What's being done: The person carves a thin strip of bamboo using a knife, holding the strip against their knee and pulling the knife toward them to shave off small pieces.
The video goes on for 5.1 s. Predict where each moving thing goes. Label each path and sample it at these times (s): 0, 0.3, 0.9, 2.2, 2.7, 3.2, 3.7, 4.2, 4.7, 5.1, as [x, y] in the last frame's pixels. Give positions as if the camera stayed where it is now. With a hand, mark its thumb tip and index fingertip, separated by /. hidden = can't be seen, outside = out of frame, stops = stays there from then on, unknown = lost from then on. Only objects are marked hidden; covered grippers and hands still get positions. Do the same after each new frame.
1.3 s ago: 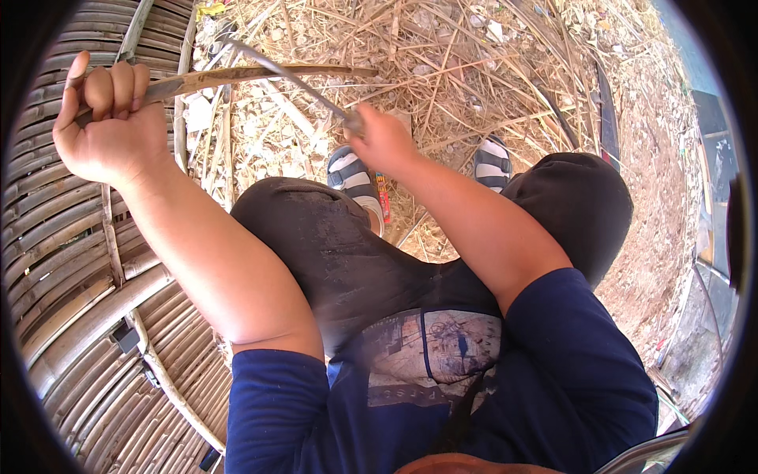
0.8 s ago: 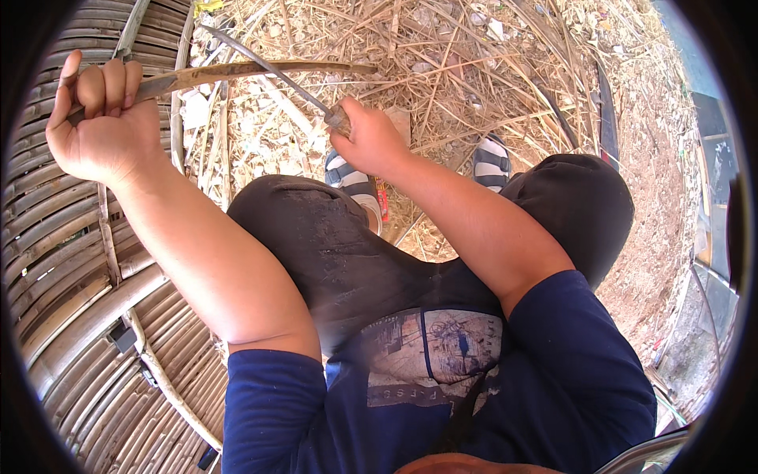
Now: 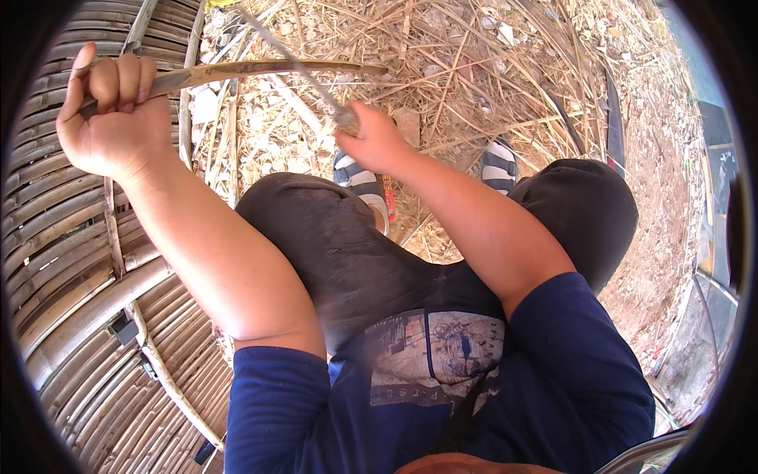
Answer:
thin bamboo strip: [231, 70] [231, 70] [227, 70] [160, 217] [184, 281] [175, 274] [228, 259] stops
long-bladed knife: [308, 77] [365, 83] [355, 59] [551, 17] [632, 41] [623, 43] [610, 37] [623, 55] [622, 56] [612, 52]
left hand: [75, 90]/[92, 52] [74, 93]/[89, 58] [82, 87]/[97, 51] [88, 369]/[69, 359] [158, 400]/[150, 395] [184, 375]/[199, 366] outside outside outside outside
right hand: [344, 134]/[349, 121] [373, 130]/[385, 123] [369, 116]/[381, 104] [555, 56]/[563, 49] [611, 55]/[614, 64] [605, 52]/[608, 63] [593, 46]/[595, 57] [605, 65]/[608, 77] [603, 66]/[605, 76] [593, 61]/[596, 73]

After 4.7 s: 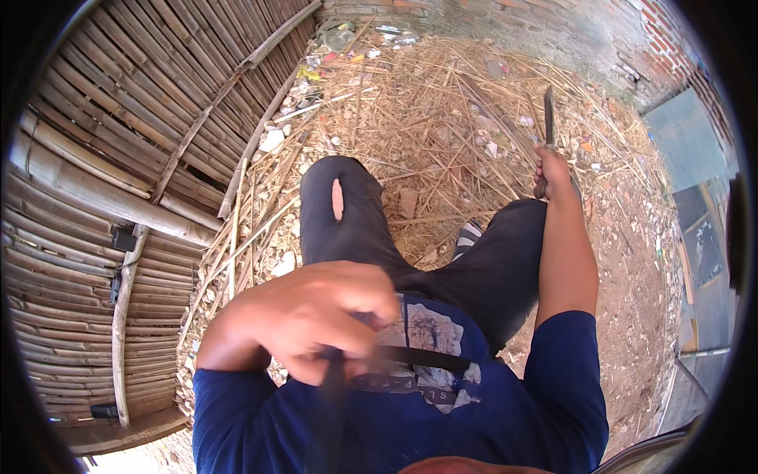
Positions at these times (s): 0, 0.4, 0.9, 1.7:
left hand: [366, 375]/[350, 354] [256, 449]/[204, 397] outside/[103, 449] [269, 293]/[254, 289]
right hand: [536, 146]/[540, 154] [529, 144]/[533, 153] [538, 143]/[540, 150] [547, 161]/[555, 160]

